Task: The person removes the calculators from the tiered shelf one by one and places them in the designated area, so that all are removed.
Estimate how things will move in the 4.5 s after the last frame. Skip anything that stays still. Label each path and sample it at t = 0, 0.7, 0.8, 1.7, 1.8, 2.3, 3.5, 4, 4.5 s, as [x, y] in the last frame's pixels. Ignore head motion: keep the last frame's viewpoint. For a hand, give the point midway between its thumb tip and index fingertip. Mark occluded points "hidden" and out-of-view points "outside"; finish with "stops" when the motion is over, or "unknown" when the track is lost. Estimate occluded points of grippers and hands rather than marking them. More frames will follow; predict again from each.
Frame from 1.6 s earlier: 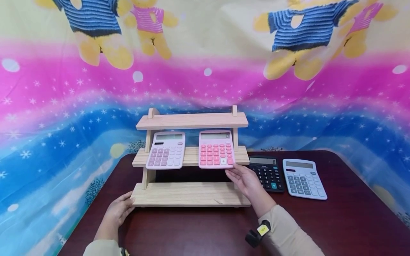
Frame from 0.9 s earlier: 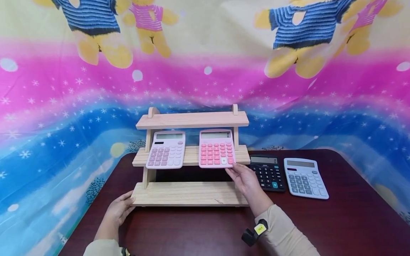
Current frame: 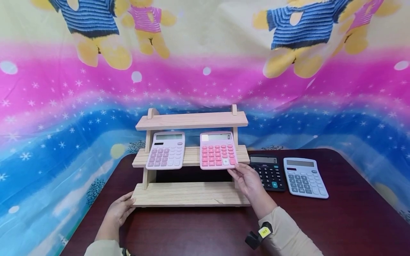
pink calculator with bright pink keys: [218, 150] [222, 154] [224, 155] [242, 164] [244, 165] [254, 171] [270, 186] [274, 192] [274, 198]
right hand: [238, 164] [244, 169] [246, 170] [266, 182] [268, 183] [279, 190] [297, 208] [301, 213] [301, 218]

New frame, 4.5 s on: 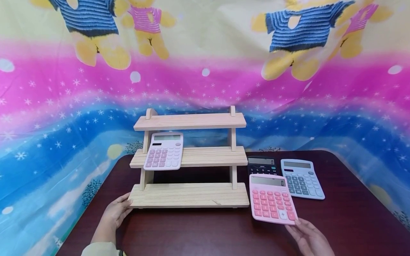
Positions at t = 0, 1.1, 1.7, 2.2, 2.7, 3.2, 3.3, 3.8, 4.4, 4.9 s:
pink calculator with bright pink keys: [272, 198] [274, 209] stops
right hand: [298, 219] [302, 232] [299, 234] [305, 238] [311, 236] [299, 224] [294, 220] [272, 208] [256, 201] [238, 192]

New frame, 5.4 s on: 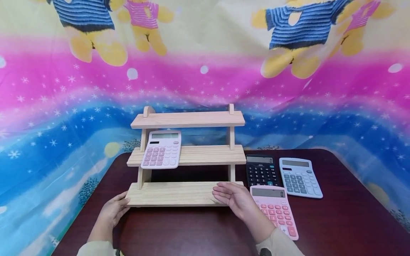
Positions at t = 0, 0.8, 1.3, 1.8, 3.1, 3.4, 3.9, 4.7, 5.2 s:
white calculator with pale lilac keys: [161, 149] [161, 149] [161, 149] [161, 149] [162, 149] [163, 150] [167, 151] [171, 151] [177, 151]
right hand: [222, 184] [206, 173] [196, 169] [187, 166] [175, 165] [177, 165] [183, 166] [191, 167] [198, 167]

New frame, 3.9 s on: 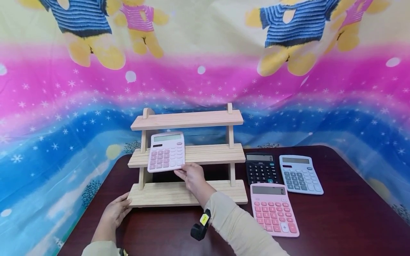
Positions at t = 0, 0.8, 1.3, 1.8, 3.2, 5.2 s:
white calculator with pale lilac keys: [167, 152] [171, 151] [176, 152] [187, 151] [223, 161] hidden
right hand: [182, 166] [190, 166] [197, 167] [210, 167] [250, 179] unknown

